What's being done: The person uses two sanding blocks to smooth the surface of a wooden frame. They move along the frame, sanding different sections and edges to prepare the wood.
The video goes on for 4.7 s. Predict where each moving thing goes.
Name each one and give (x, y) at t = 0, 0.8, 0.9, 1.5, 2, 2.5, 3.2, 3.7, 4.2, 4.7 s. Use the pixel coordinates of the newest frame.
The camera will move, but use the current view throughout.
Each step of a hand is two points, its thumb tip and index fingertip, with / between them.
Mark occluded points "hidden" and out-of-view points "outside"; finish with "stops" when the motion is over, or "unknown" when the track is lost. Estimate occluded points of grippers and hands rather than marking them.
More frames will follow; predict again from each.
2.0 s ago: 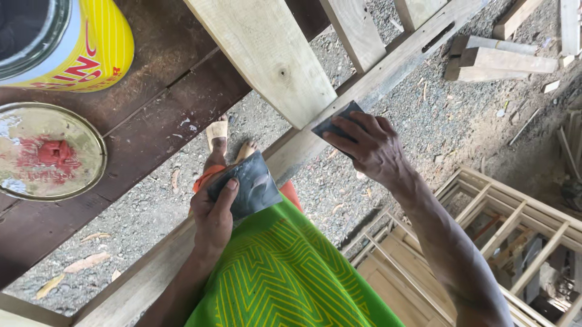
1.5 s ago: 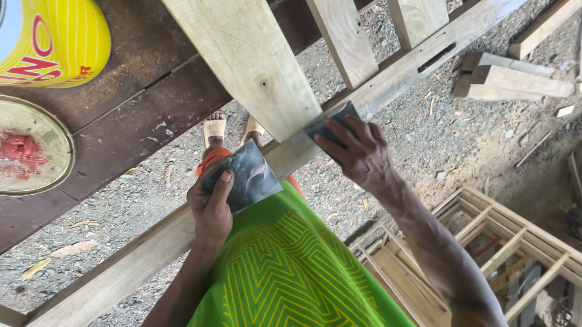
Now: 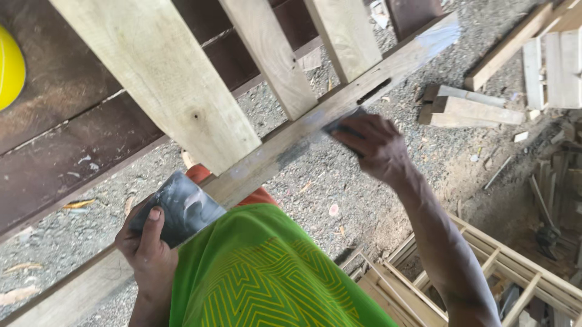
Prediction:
larger dark metal scraper plate with filler: (179, 211) (210, 205) (234, 189) (260, 196) (287, 136) (271, 121) (325, 122) (292, 135) (317, 118) (304, 103)
smaller dark metal scraper plate: (348, 130) (374, 95) (362, 117) (339, 215) (360, 157) (402, 63) (396, 85) (375, 106) (364, 75) (385, 26)
left hand: (154, 210)/(160, 198) (204, 211)/(203, 201) (216, 185)/(224, 178) (249, 184)/(258, 170) (272, 130)/(280, 120) (255, 123)/(259, 116) (318, 123)/(314, 114) (283, 135)/(275, 123) (308, 118)/(298, 110) (301, 116)/(285, 117)
right hand: (350, 134)/(332, 129) (372, 104)/(361, 96) (364, 123)/(350, 111) (342, 234)/(326, 227) (376, 163)/(349, 162) (400, 79)/(386, 72) (403, 93)/(392, 83) (389, 107)/(369, 116) (397, 86)/(359, 100) (406, 38)/(385, 57)

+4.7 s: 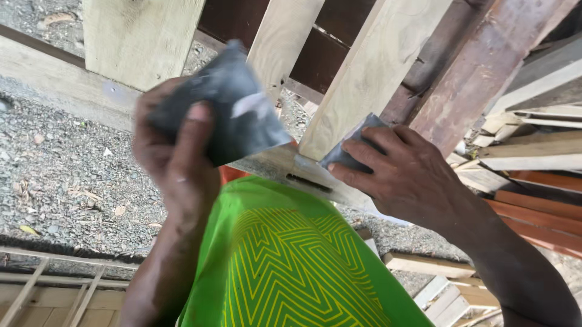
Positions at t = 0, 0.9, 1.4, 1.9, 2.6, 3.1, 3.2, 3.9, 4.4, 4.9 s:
larger dark metal scraper plate with filler: (223, 109) (149, 164) (138, 179) (135, 188) (143, 188) (206, 158) (217, 153) (232, 134) (218, 109) (128, 146)
smaller dark metal scraper plate: (359, 147) (350, 146) (337, 136) (365, 151) (310, 68) (306, 88) (285, 109) (321, 117) (301, 115) (309, 69)
left hand: (201, 113)/(190, 96) (126, 167)/(118, 157) (114, 186)/(110, 176) (114, 196)/(110, 184) (121, 191)/(119, 184) (184, 159)/(192, 145) (197, 150)/(206, 139) (212, 132)/(225, 113) (198, 107)/(205, 83) (102, 154)/(115, 150)
right hand: (362, 174)/(334, 167) (352, 176)/(333, 161) (344, 159)/(318, 151) (371, 186)/(342, 172) (327, 95)/(292, 92) (320, 109)/(286, 100) (310, 130)/(288, 113) (332, 148)/(299, 138) (334, 154)/(282, 142) (331, 94)/(292, 95)

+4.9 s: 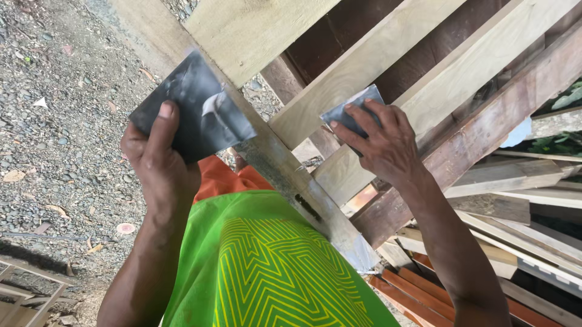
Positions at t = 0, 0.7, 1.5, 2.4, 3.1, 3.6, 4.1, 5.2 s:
larger dark metal scraper plate with filler: (193, 111) (172, 133) (186, 158) (298, 169) (282, 146) (279, 150) (279, 164) (232, 104)
smaller dark metal scraper plate: (356, 114) (353, 114) (326, 183) (373, 187) (392, 196) (330, 176) (383, 184) (312, 116)
left hand: (166, 108)/(177, 109) (145, 131)/(152, 130) (163, 151)/(169, 147) (281, 150)/(291, 144) (264, 135)/(274, 118) (262, 154)/(270, 128) (260, 151)/(279, 146) (223, 104)/(225, 86)
right hand: (362, 140)/(336, 128) (361, 142)/(336, 132) (326, 205)/(304, 189) (384, 195)/(388, 178) (406, 196)/(408, 181) (339, 173)/(347, 167) (389, 190)/(416, 189) (319, 145)/(291, 132)

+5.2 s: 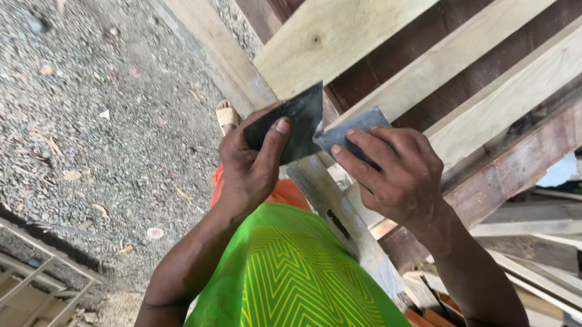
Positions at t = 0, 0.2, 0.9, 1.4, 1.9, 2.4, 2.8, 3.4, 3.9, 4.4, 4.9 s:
larger dark metal scraper plate with filler: (289, 125) (270, 108) (221, 111) (211, 126) (210, 130) (214, 140) (216, 148) (233, 154) (222, 151) (245, 141) (215, 113)
smaller dark metal scraper plate: (355, 138) (349, 148) (346, 150) (342, 141) (357, 163) (359, 155) (344, 144) (349, 51) (339, 48) (272, 121) (307, 109)
left hand: (283, 125)/(284, 111) (250, 108)/(254, 92) (197, 110)/(197, 112) (185, 122)/(189, 119) (188, 128)/(189, 127) (191, 134)/(193, 129) (195, 142)/(200, 141) (215, 145)/(221, 143) (205, 145)/(214, 126) (231, 132)/(228, 118) (208, 111)/(213, 99)
right hand: (359, 163)/(336, 151) (359, 165)/(335, 156) (346, 176)/(328, 161) (342, 163)/(323, 149) (355, 191)/(337, 174) (357, 183)/(340, 168) (340, 173)/(322, 156) (352, 70)/(330, 57) (350, 71)/(322, 57) (285, 133)/(278, 110) (319, 132)/(295, 119)

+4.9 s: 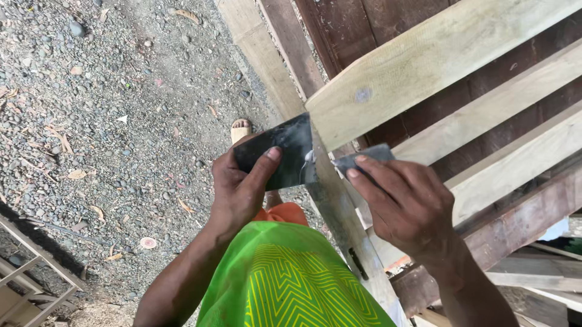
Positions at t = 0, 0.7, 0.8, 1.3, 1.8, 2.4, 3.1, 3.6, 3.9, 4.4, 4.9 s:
larger dark metal scraper plate with filler: (277, 154) (261, 120) (246, 121) (218, 132) (213, 145) (213, 155) (215, 160) (221, 175) (232, 193) (238, 159) (44, 68)
smaller dark metal scraper plate: (366, 165) (358, 146) (356, 124) (338, 105) (349, 131) (354, 137) (360, 147) (339, 113) (359, 155) (271, 170) (123, 109)
left hand: (274, 154)/(276, 142) (246, 124)/(243, 109) (232, 121)/(230, 114) (203, 132)/(202, 127) (200, 147)/(197, 142) (202, 154)/(198, 149) (203, 159)/(201, 152) (209, 173)/(208, 169) (218, 193)/(230, 185) (223, 146)/(236, 140) (7, 32)/(39, 35)
right hand: (373, 186)/(356, 173) (360, 161)/(335, 151) (358, 138)/(334, 129) (340, 122)/(318, 110) (347, 152)/(328, 141) (353, 157)/(334, 147) (363, 171)/(341, 157) (342, 129)/(326, 128) (364, 173)/(342, 163) (280, 196)/(266, 179) (98, 87)/(131, 82)

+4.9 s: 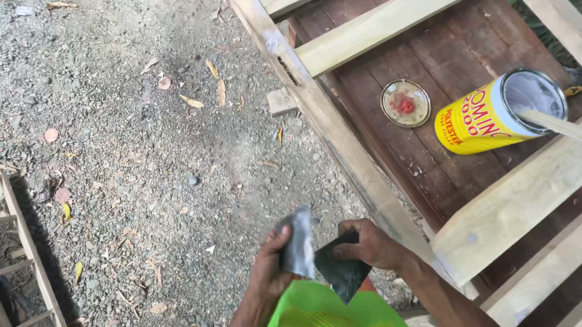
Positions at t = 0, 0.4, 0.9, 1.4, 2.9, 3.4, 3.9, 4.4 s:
larger dark metal scraper plate with filler: (296, 243) (256, 157) (276, 66) (285, 48) (208, 29) (201, 28) (201, 35) (240, 9)
smaller dark metal scraper plate: (343, 266) (328, 181) (319, 88) (318, 57) outside outside outside outside
left hand: (287, 227)/(290, 224) (241, 155)/(246, 153) (261, 61)/(270, 66) (284, 41)/(290, 57) (195, 23)/(201, 29) (188, 21)/(195, 29) (189, 27)/(194, 31) (235, 3)/(241, 7)
right hand: (333, 254)/(341, 248) (331, 176)/(332, 171) (322, 84)/(322, 85) (319, 55)/(319, 58) (276, 2)/outside (284, 6)/(271, 3) outside outside

